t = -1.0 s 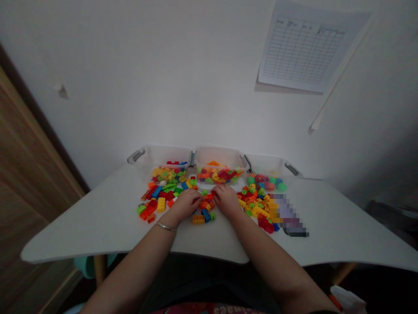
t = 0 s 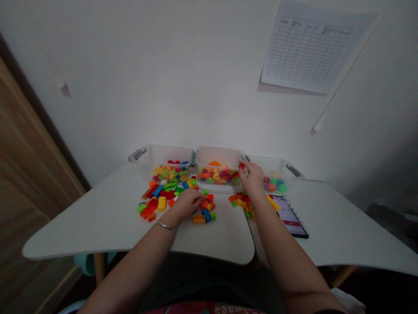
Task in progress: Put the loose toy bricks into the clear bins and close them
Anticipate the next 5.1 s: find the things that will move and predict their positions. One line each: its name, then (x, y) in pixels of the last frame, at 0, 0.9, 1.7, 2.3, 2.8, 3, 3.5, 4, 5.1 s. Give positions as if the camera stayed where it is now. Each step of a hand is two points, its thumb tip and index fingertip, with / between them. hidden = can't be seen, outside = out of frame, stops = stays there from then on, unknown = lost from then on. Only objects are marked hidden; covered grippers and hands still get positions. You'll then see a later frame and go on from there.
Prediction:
small red toy brick: hidden hidden hidden (214, 199) (220, 200) (222, 198) (228, 186) (239, 165) hidden
right hand: (241, 169)/(239, 162) (242, 166)/(236, 166) (245, 165)/(240, 161) (216, 204)/(209, 201) (223, 202)/(218, 202) (223, 201)/(220, 200) (229, 188)/(227, 185) (241, 166)/(236, 164) (226, 195)/(221, 186)

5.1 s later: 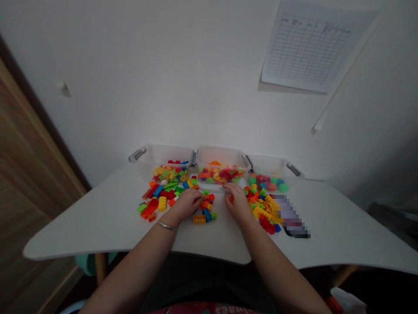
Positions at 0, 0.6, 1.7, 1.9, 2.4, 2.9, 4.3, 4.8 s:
orange toy brick: (212, 198) (212, 198) (220, 198) (228, 186) (233, 164) stops
right hand: (227, 195)/(222, 186) (220, 204)/(211, 197) (220, 200)/(217, 197) (226, 188)/(226, 184) (233, 164)/(233, 161) (232, 167)/(230, 163) (213, 207)/(206, 203) (220, 203)/(218, 203)

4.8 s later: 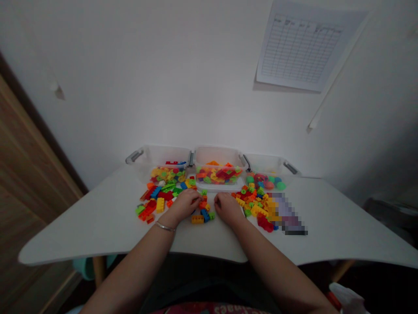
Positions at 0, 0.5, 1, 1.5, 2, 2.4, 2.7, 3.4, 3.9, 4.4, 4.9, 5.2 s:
tiny toy brick: (216, 201) (217, 198) (228, 178) (242, 166) hidden hidden hidden hidden hidden hidden hidden hidden
small orange toy brick: hidden hidden hidden hidden hidden hidden hidden (220, 201) (224, 194) (219, 162) hidden hidden
right hand: (218, 203)/(216, 203) (219, 202)/(214, 198) (229, 180)/(228, 178) (243, 167)/(240, 166) (238, 177)/(239, 165) (232, 193)/(230, 190) (231, 197)/(231, 195) (221, 204)/(217, 201) (223, 194)/(220, 195) (223, 168)/(214, 161) (215, 172)/(213, 159) (211, 175)/(210, 159)

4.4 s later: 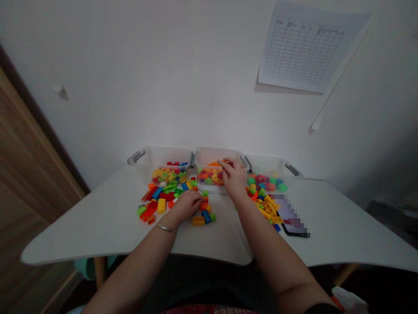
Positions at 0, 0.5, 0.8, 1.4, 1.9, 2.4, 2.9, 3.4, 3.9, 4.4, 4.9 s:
small green toy brick: hidden hidden hidden hidden hidden hidden (208, 195) (206, 196) (214, 196) (224, 188) (234, 166)
right hand: (225, 169)/(216, 162) (216, 173)/(215, 160) (213, 176)/(212, 160) (214, 178)/(213, 162) (220, 190)/(214, 184) (215, 201)/(205, 191) (213, 202)/(206, 198) (211, 203)/(203, 195) (219, 201)/(212, 199) (224, 191)/(220, 188) (230, 172)/(234, 158)

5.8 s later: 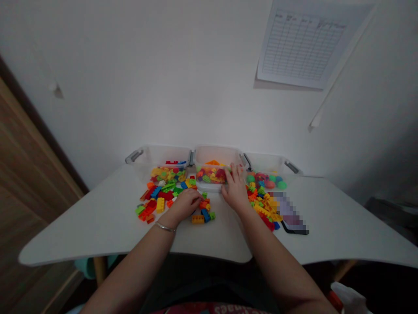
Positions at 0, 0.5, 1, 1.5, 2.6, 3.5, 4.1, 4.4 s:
orange toy brick: hidden hidden hidden hidden (219, 198) (235, 159) hidden hidden
right hand: (224, 185)/(225, 167) (224, 196)/(222, 178) (234, 195)/(231, 190) (233, 193)/(230, 188) (220, 200)/(217, 195) (236, 162)/(236, 163) (228, 171)/(228, 165) (229, 178)/(228, 168)

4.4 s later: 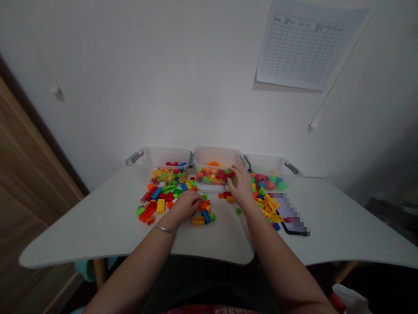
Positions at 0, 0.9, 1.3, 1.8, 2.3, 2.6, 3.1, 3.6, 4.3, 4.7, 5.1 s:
lime green toy brick: hidden (228, 194) (224, 196) (215, 198) (207, 200) (199, 187) (175, 160) hidden hidden hidden hidden
left hand: (202, 200)/(203, 203) (202, 200)/(204, 204) (202, 201)/(204, 204) (202, 199)/(206, 198) (209, 204)/(211, 200) (201, 190)/(201, 186) (175, 160)/(175, 156) (181, 165)/(179, 167) (209, 196)/(211, 188) (217, 204)/(214, 205) (218, 206)/(217, 206)
right hand: (229, 179)/(228, 170) (226, 197)/(227, 191) (226, 198)/(223, 195) (215, 200)/(217, 200) (210, 204)/(210, 205) (217, 202)/(213, 196) (217, 204)/(211, 201) (218, 204)/(212, 200) (217, 203)/(214, 200) (225, 202)/(220, 197) (226, 201)/(221, 194)

